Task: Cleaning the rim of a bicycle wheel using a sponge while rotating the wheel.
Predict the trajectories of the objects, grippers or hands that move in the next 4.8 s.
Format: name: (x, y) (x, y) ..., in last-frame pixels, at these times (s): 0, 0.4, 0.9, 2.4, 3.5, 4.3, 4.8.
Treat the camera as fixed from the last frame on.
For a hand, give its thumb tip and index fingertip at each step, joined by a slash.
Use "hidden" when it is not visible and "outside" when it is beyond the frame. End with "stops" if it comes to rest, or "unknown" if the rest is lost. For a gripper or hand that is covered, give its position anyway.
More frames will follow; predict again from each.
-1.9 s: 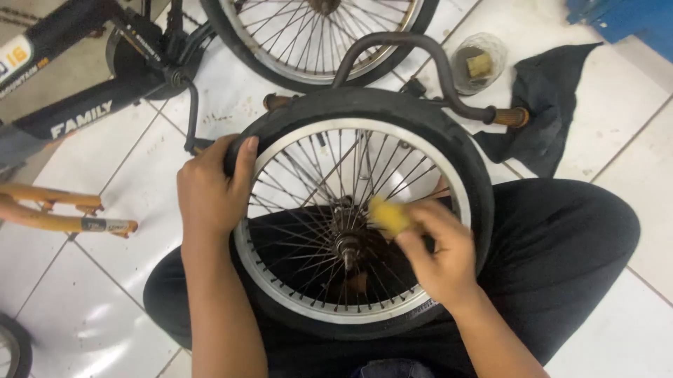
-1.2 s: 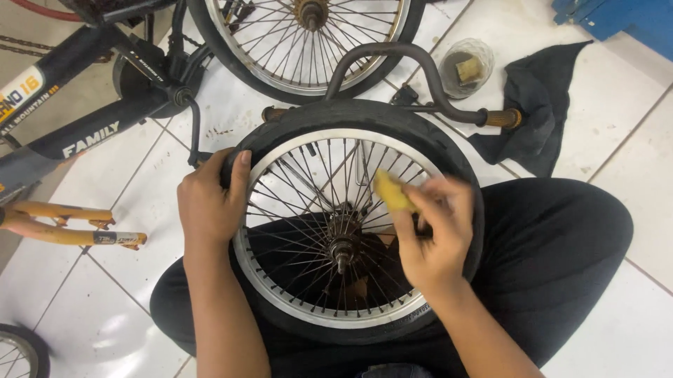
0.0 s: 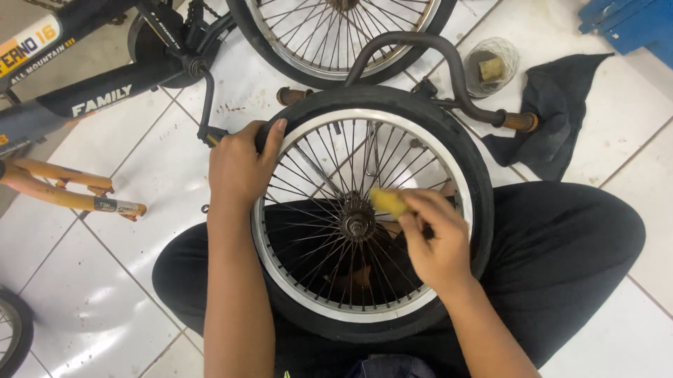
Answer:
yellow sponge: (388, 203) (388, 239) (376, 231) (451, 266) (411, 305) (405, 259) (411, 277)
left hand: (283, 121)/(269, 137) (288, 122)/(274, 139) (292, 128)/(273, 156) (295, 127)/(275, 153) (291, 127)/(266, 156) (295, 127)/(272, 155) (296, 130)/(276, 151)
right hand: (403, 211)/(395, 199) (404, 235)/(387, 234) (393, 234)/(377, 220) (482, 272)/(454, 258) (428, 322)/(414, 298) (432, 268)/(411, 248) (431, 283)/(413, 265)

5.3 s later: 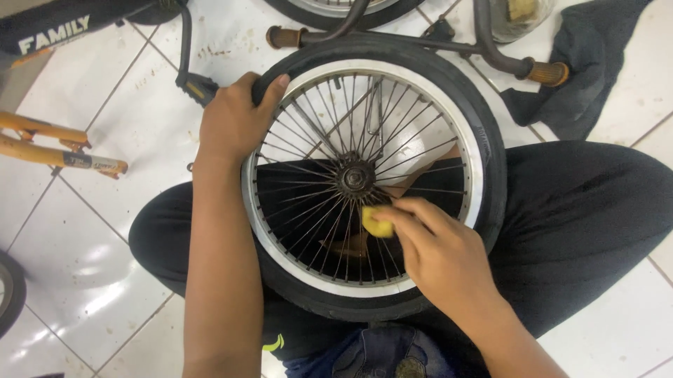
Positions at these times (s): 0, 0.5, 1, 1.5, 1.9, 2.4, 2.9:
yellow sponge: (376, 222) (357, 205) (359, 235) (353, 276) (342, 232) (343, 214) (347, 179)
small bicycle wheel with silver rim and black tire: (363, 178) (362, 178) (362, 177) (360, 182) (360, 183) (357, 178) (357, 145)
left hand: (284, 78)/(260, 109) (285, 78)/(263, 101) (286, 78)/(263, 103) (287, 79)/(265, 104) (288, 81)/(266, 99) (291, 70)/(273, 101) (294, 31)/(286, 35)
right hand: (400, 226)/(380, 214) (376, 210)/(363, 191) (386, 242)/(369, 225) (376, 280)/(352, 268) (364, 241)/(345, 221) (361, 223)/(349, 204) (365, 188)/(353, 167)

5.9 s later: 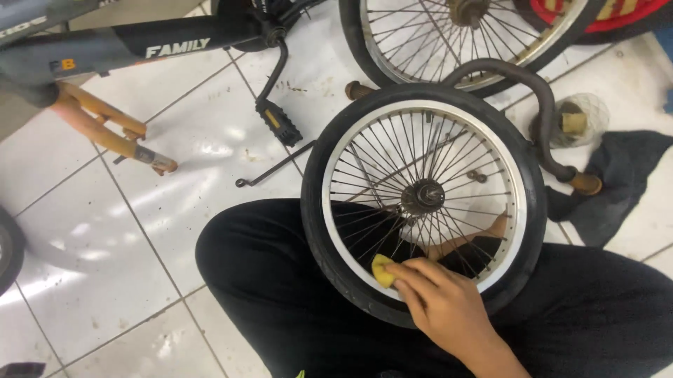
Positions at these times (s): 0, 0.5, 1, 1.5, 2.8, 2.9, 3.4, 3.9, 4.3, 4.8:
yellow sponge: (383, 270) (390, 266) (406, 247) (410, 225) (385, 236) (375, 251) (370, 225) (378, 216) (378, 217) (356, 231)
right hand: (399, 282)/(390, 264) (409, 274)/(399, 257) (417, 263)/(411, 243) (420, 237)/(417, 225) (400, 250)/(393, 235) (392, 262)/(383, 247) (379, 243)/(374, 225) (385, 231)/(381, 217) (389, 231)/(388, 214) (371, 240)/(365, 226)

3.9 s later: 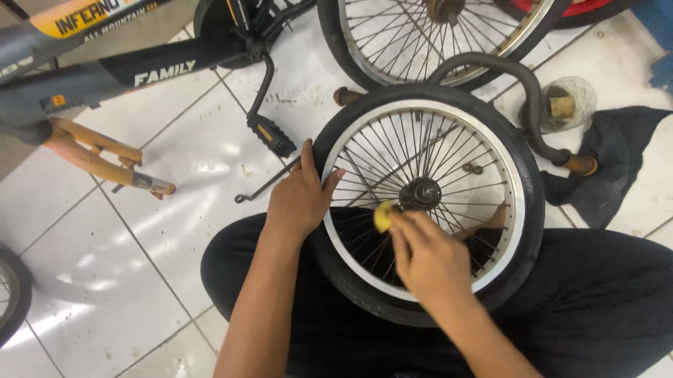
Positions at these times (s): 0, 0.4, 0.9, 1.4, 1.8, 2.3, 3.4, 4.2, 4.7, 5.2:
yellow sponge: (384, 216) (384, 217) (363, 233) (353, 213) (372, 206) (409, 213) (432, 214) (421, 236) (416, 246) (364, 284)
right hand: (392, 230)/(386, 217) (396, 231)/(393, 214) (378, 240)/(371, 227) (357, 228)/(353, 224) (377, 218)/(376, 211) (416, 227)/(413, 211) (447, 225)/(436, 219) (435, 251)/(425, 240) (429, 254)/(415, 223) (376, 293)/(364, 272)

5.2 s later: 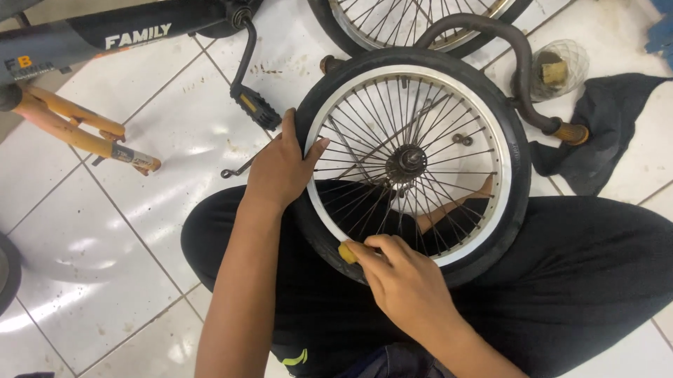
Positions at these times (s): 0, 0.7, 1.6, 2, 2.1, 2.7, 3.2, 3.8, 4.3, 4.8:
yellow sponge: (348, 252) (317, 218) (368, 251) (371, 253) (398, 264) (458, 257) (458, 257) (469, 244) (491, 231) (504, 181)
small bicycle wheel with silver rim and black tire: (408, 168) (405, 168) (408, 167) (411, 166) (408, 168) (405, 167) (400, 170) (398, 170) (399, 176) (396, 175)
left hand: (326, 140)/(290, 111) (316, 124)/(292, 121) (331, 146)/(290, 110) (334, 141)/(294, 110) (335, 141)/(293, 112) (337, 137)/(294, 111) (340, 132)/(297, 111) (338, 127)/(304, 113) (340, 121)/(296, 114) (339, 118)/(293, 115)
right hand: (360, 261)/(348, 241) (317, 210)/(318, 209) (371, 250)/(367, 240) (374, 251)/(374, 242) (401, 261)/(401, 252) (458, 255)/(460, 249) (457, 264)/(457, 249) (485, 259)/(473, 244) (498, 234)/(494, 235) (516, 189)/(513, 195)

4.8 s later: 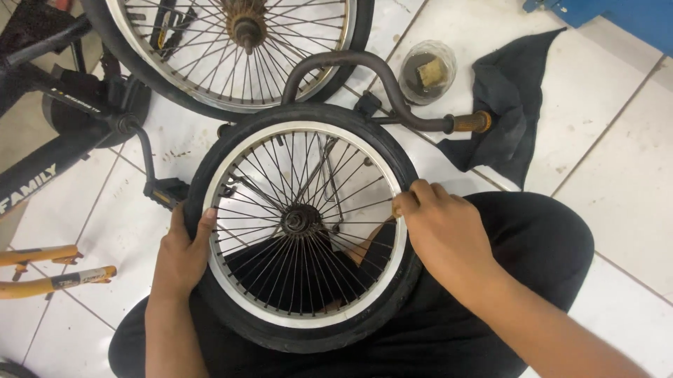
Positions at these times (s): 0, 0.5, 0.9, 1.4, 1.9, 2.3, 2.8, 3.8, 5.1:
yellow sponge: (397, 207) (397, 198) (401, 248) (397, 199) (397, 202) (389, 178) (347, 139) (240, 147) (206, 179)
small bicycle wheel with silver rim and black tire: (305, 225) (304, 224) (307, 224) (305, 225) (306, 226) (309, 226) (312, 227) (319, 230) (279, 225)
left hand: (215, 202)/(186, 205) (215, 198)/(185, 203) (214, 199)/(188, 202) (213, 200)/(189, 203) (212, 198)/(186, 204) (213, 201)/(191, 202) (216, 201)/(191, 203) (226, 214)/(197, 204) (167, 208)/(187, 204)
right hand: (409, 212)/(410, 218) (397, 201)/(405, 201) (400, 243)/(405, 248) (400, 207)/(406, 204) (402, 202)/(406, 205) (412, 183)/(396, 181) (372, 139)/(351, 137) (244, 142)/(241, 141) (207, 176)/(209, 176)

